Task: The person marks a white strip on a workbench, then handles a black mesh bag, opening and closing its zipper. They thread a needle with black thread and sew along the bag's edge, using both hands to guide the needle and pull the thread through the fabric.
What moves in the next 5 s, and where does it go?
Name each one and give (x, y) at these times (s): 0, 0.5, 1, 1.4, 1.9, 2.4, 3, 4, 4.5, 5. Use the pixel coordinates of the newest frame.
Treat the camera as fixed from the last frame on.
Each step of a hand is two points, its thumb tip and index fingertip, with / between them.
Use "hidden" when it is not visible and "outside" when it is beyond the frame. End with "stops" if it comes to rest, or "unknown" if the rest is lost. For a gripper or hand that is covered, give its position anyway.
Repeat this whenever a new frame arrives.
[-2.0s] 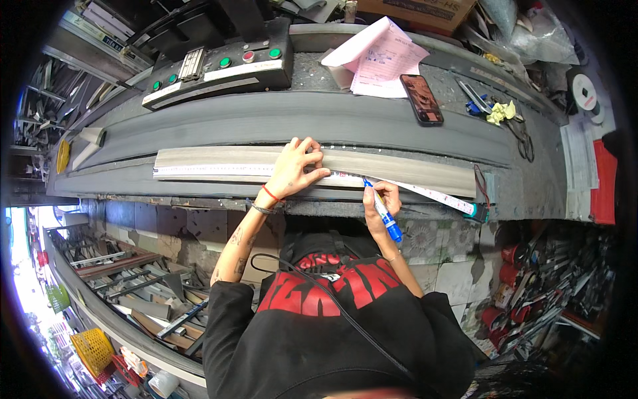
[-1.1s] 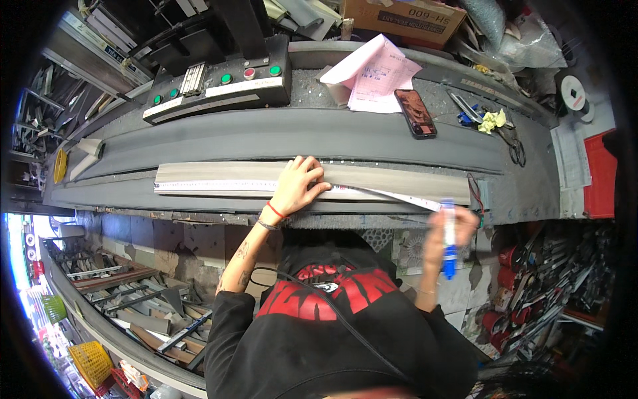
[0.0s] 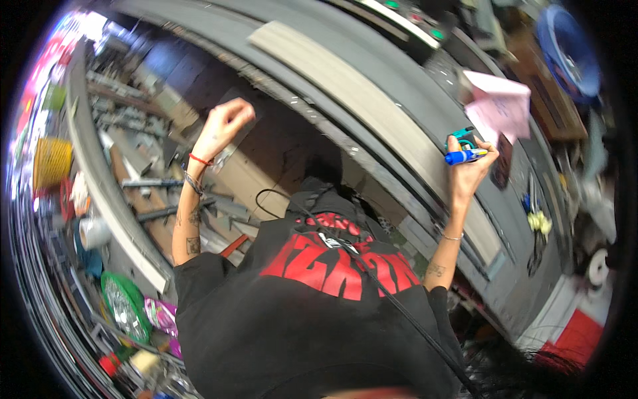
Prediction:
teal tape measure: (461, 143) (424, 110) stops
blue marker pen: (467, 156) (441, 163) (504, 285) (521, 186) (520, 178) stops
left hand: (251, 112)/(248, 116) (239, 253)/(253, 241) (243, 211)/(265, 201) (348, 256)/(356, 251) (402, 302)/(396, 290) (415, 300)/(417, 281) (325, 295)/(317, 292) (459, 331)/(454, 322) (471, 332)/(456, 320) (487, 314)/(464, 314)
right hand: (450, 137)/(481, 143) (429, 130)/(450, 108) (513, 271)/(522, 271) (523, 184)/(521, 169) (459, 280)/(454, 276) (430, 300)/(430, 284) (432, 293)/(436, 289) (481, 305)/(482, 297) (419, 311)/(424, 306) (422, 302)/(432, 293)

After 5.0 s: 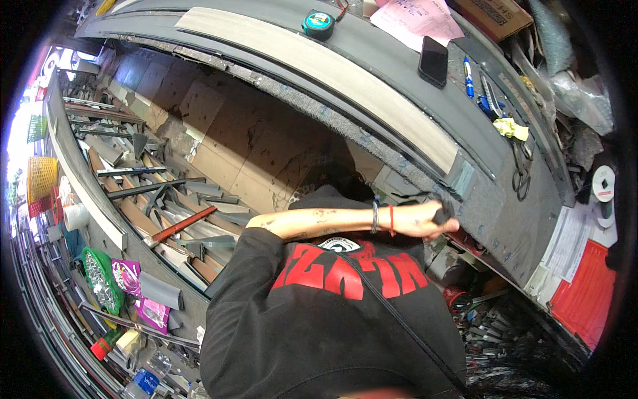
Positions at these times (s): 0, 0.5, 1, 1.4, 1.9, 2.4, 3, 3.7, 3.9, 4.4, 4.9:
black mesh zippered bag: hidden (395, 199) (374, 187) (375, 187) (382, 190) (353, 182) (401, 210) (331, 212) (313, 213) (274, 213) (280, 207)
left hand: (457, 227)/(429, 233) (389, 127)/(373, 149) (336, 121)/(318, 154) (393, 137)/(372, 161) (425, 137)/(403, 159) (354, 131)/(339, 161) (300, 191)/(304, 170) (263, 242)/(266, 238) (265, 237)/(267, 232) (269, 228)/(267, 221) (277, 224)/(271, 215)
right hand: (403, 247)/(413, 236) (406, 238)/(415, 214) unknown

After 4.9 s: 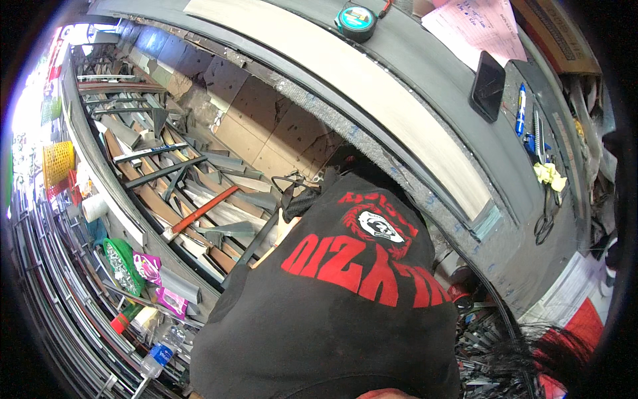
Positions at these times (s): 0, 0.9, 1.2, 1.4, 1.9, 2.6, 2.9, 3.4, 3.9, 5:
black mesh zippered bag: (301, 201) (320, 188) (334, 190) (340, 202) (343, 226) (346, 220) (344, 228) (329, 240) (329, 238) (349, 247)
left hand: (296, 219)/(291, 207) (314, 200)/(306, 182) (328, 209)/(314, 183) (342, 217)/(326, 190) (354, 240)/(334, 220) (334, 233)/(332, 221) (336, 237)/(336, 226) (332, 243)/(335, 231) (335, 245)/(340, 237) (355, 260)/(357, 258)
right hand: (429, 265)/(430, 268) (436, 238)/(433, 241) (472, 213)/(470, 212) (346, 213)/(332, 181) (363, 235)/(340, 206) (371, 228)/(348, 205) (380, 226)/(356, 213) (356, 237)/(335, 221) (352, 239)/(333, 212) (366, 235)/(351, 216)

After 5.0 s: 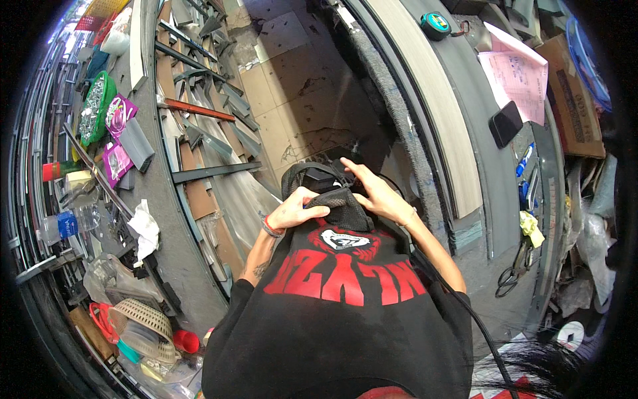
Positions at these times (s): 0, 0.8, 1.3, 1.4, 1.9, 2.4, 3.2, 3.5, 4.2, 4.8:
black mesh zippered bag: (328, 196) (324, 202) (332, 198) (331, 199) (328, 190) (328, 188) (315, 185) (319, 185) (380, 181) (371, 216)
left hand: (329, 209)/(329, 212) (289, 190)/(287, 176) (294, 198)/(298, 192) (290, 200)/(296, 194) (296, 194)/(310, 182) (283, 205)/(289, 204) (274, 188)/(279, 174) (277, 187)/(283, 181) (350, 150)/(348, 145) (371, 187)/(378, 185)
right hand: (350, 193)/(345, 167) (352, 193)/(352, 186) (359, 185)/(359, 183) (355, 191)/(352, 190) (347, 180)/(345, 173) (370, 203)/(365, 194) (354, 192)/(351, 187) (361, 188)/(358, 187) (409, 225)/(411, 222) (346, 258)/(347, 257)

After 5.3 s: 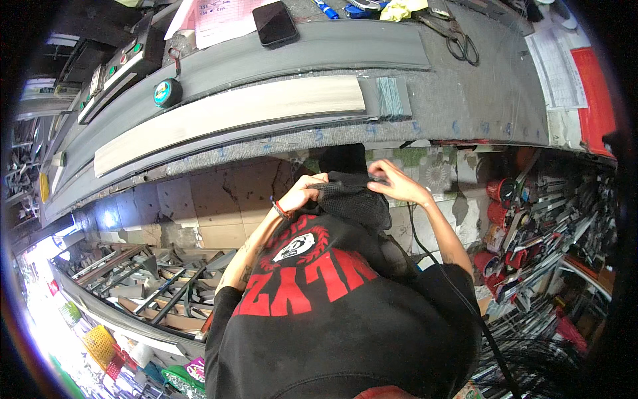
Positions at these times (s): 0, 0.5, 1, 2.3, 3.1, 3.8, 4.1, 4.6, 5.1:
black mesh zippered bag: (353, 199) (344, 195) (340, 180) (360, 178) (489, 203) (484, 77) stops
left hand: (317, 198)/(324, 197) (304, 171)/(303, 156) (368, 208)/(340, 193) (336, 196)/(348, 189) (461, 209)/(450, 205) (451, 71)/(442, 70) (443, 76)/(431, 75) (443, 97)/(436, 90) (439, 84)/(426, 85)
right hand: (368, 194)/(370, 168) (324, 178)/(338, 175) (327, 148)/(327, 143) (371, 153)/(371, 156) (504, 198)/(500, 198) (515, 60)/(517, 67) (477, 96)/(473, 80) (462, 73)/(467, 72) (509, 55)/(504, 57)

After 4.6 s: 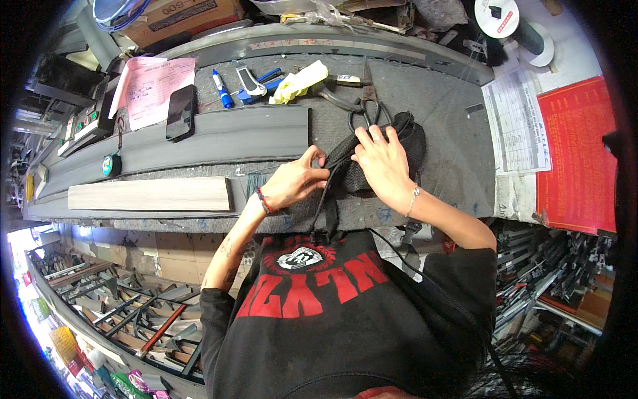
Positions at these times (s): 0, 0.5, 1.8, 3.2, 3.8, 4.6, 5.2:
left hand: (326, 187)/(322, 178) (319, 174)/(313, 173) (337, 159)/(339, 143) (333, 145)/(335, 144) (374, 183)/(369, 167) (373, 179)/(362, 171) (331, 198)/(302, 165)
right hand: (356, 156)/(365, 153) (421, 127)/(418, 128) (408, 198)/(405, 187) (375, 174)/(370, 165) (391, 169)/(390, 167) (420, 154)/(419, 151) (431, 160)/(432, 152)

